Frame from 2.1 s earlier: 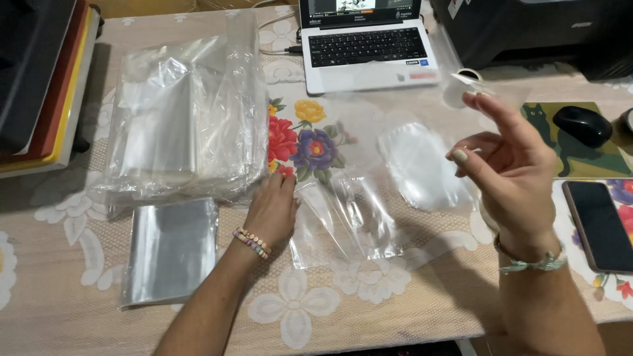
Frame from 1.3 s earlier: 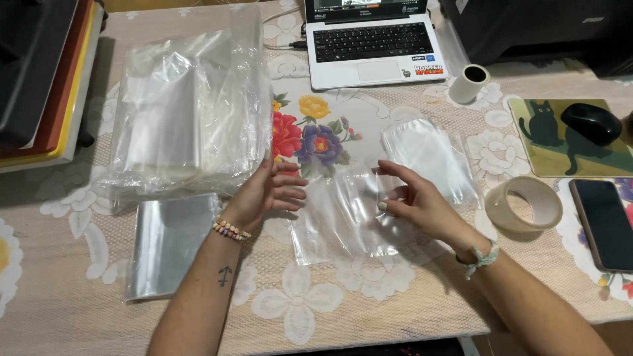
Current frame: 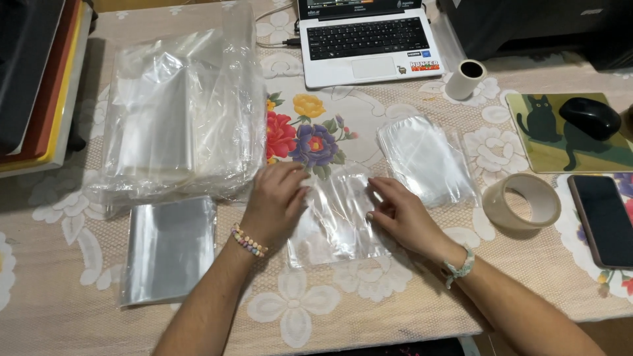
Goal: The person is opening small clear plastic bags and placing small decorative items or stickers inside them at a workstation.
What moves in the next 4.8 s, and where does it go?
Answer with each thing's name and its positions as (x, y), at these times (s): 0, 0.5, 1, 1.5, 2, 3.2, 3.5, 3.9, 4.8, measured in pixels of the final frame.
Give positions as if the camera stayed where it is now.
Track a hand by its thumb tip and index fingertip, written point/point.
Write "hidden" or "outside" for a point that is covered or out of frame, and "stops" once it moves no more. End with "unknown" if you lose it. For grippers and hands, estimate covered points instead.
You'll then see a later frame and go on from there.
clear plastic bag: hidden (434, 164) (465, 164) (388, 180) (357, 205) (337, 217) (342, 216) stops
left hand: (309, 190)/(311, 178) (325, 223)/(332, 204) (324, 216)/(328, 203) (356, 194)/(335, 132) (327, 155)/(328, 151) (288, 192)/(286, 172) (287, 193)/(287, 168) (294, 189)/(292, 172) (343, 195)/(346, 172)
right hand: (369, 215)/(368, 179) (436, 160)/(461, 156) (485, 117)/(484, 135) (391, 159)/(404, 163) (370, 204)/(375, 159) (376, 186)/(374, 162) (421, 152)/(434, 133) (456, 140)/(459, 142) (406, 181)/(437, 138)

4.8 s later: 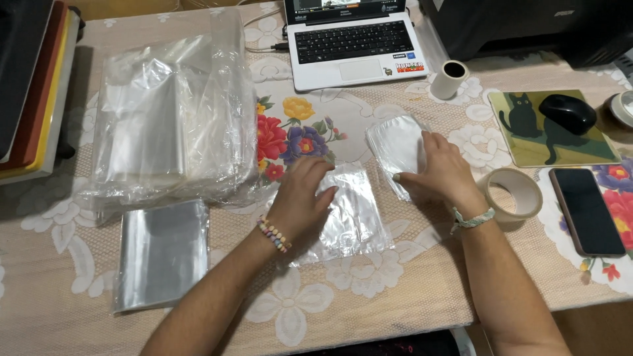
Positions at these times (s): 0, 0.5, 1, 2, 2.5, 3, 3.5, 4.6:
clear plastic bag: hidden hidden hidden hidden (454, 160) (465, 167) (462, 135) (333, 211)
folded stack of clear plastic bags: (400, 153) (407, 151) (413, 145) (405, 152) (404, 143) stops
left hand: (334, 193)/(336, 171) (383, 143)/(371, 141) (406, 125)/(412, 137) (383, 142)/(371, 127) (428, 174)/(434, 146) (453, 192)/(443, 167) (438, 149)/(410, 108) (281, 202)/(282, 176)
right hand: (396, 178)/(425, 136) (415, 154)/(422, 148) (396, 153)/(412, 153) (411, 167)/(425, 146) (467, 146)/(465, 130) (478, 137)/(476, 131) (490, 102)/(489, 107) (388, 179)/(395, 148)

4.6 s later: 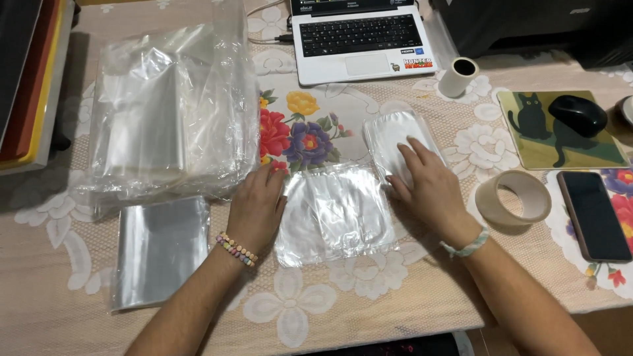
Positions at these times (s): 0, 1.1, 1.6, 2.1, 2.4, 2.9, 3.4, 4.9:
clear plastic bag: hidden (444, 144) (458, 158) (486, 131) (501, 117) (364, 188) (331, 215) (336, 215)
left hand: (282, 199)/(284, 172) (444, 193)/(442, 174) (456, 184)/(448, 152) (447, 177)/(453, 156) (468, 164)/(442, 110) (301, 189)/(307, 192) (284, 214)/(278, 219) (444, 177)/(438, 154)
right hand: (391, 177)/(399, 146) (458, 151)/(474, 156) (465, 143)/(476, 150) (518, 108)/(516, 112) (539, 101)/(537, 99) (441, 174)/(435, 153) (371, 213)/(379, 183) (478, 107)/(479, 110)

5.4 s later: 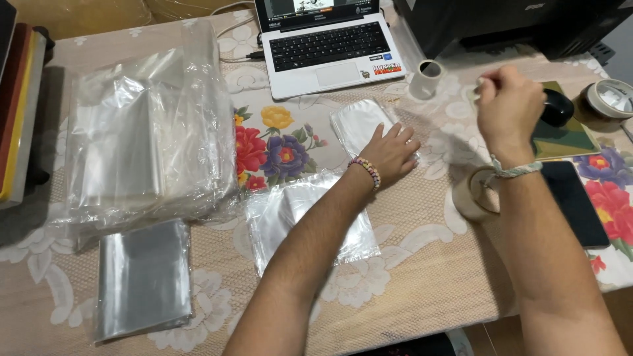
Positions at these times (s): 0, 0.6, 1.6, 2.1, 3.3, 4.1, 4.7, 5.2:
clear plastic bag: (445, 114) (361, 178) (313, 226) (313, 226) (313, 226) hidden hidden hidden
clear plastic bag: hidden hidden hidden (390, 121) (325, 157) (317, 226) stops
clear plastic bag: hidden hidden hidden hidden hidden hidden (374, 139) (399, 144)
left hand: (417, 161)/(414, 151) (308, 179)/(319, 154) (302, 205)/(301, 178) (372, 160)/(375, 143) (270, 187)/(266, 152) (272, 215)/(259, 178) (339, 193)/(341, 164) (394, 142)/(390, 140)
right hand: (486, 78)/(485, 79) (423, 153)/(423, 143) (386, 169)/(380, 160) (408, 129)/(410, 125) (386, 167)/(394, 136) (388, 168)/(381, 146) (389, 145)/(399, 142) (404, 129)/(406, 125)

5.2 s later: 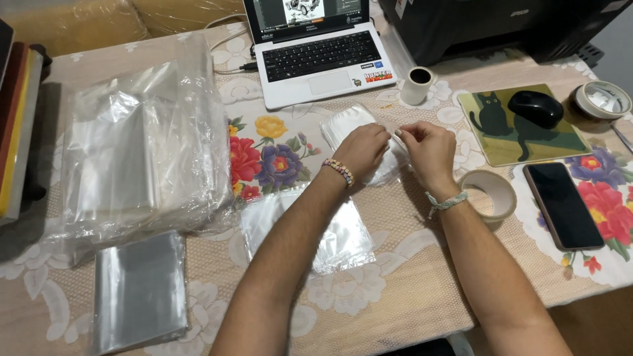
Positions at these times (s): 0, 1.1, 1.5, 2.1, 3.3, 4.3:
clear plastic bag: (394, 148) (369, 162) (305, 225) (296, 233) (313, 235) (313, 235)
clear plastic bag: hidden hidden hidden hidden (396, 132) (338, 175)
left hand: (388, 147)/(385, 145) (356, 150)/(350, 150) (250, 211)/(250, 216) (250, 236)/(247, 222) (386, 157)/(383, 145) (319, 157)/(328, 139)
right hand: (398, 134)/(400, 130) (444, 163)/(452, 162) (370, 214)/(371, 178) (348, 240)/(346, 206) (417, 129)/(417, 125) (392, 198)/(398, 196)

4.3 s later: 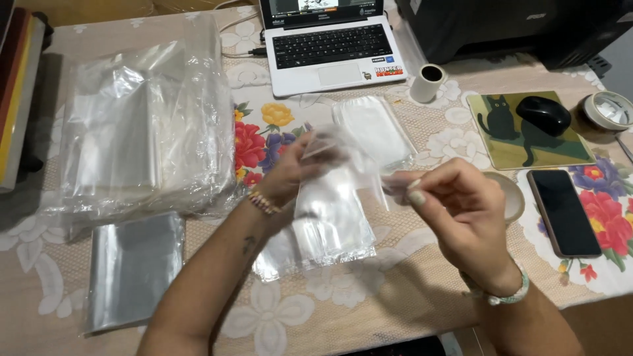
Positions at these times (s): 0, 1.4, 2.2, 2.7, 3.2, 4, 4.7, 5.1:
clear plastic bag: (348, 168) (317, 222) stops
folded stack of clear plastic bags: (374, 133) (366, 135) (372, 130) (374, 132) (394, 135) (396, 145) stops
small flat bundle of clear plastic bags: hidden hidden hidden hidden hidden hidden (380, 130) (313, 239)
left hand: (329, 149)/(339, 131) (338, 115)/(323, 124) (350, 130)/(348, 125) (349, 132)/(343, 125) (351, 142)/(337, 121) (349, 144)/(345, 123) (351, 120)/(330, 108) (262, 239)/(321, 215)
right hand: (407, 193)/(412, 192) (366, 144)/(389, 126) (364, 156)/(377, 135) (379, 166)/(381, 152) (442, 132)/(437, 141) (424, 146)/(423, 128) (402, 121)/(401, 114) (336, 221)/(333, 205)

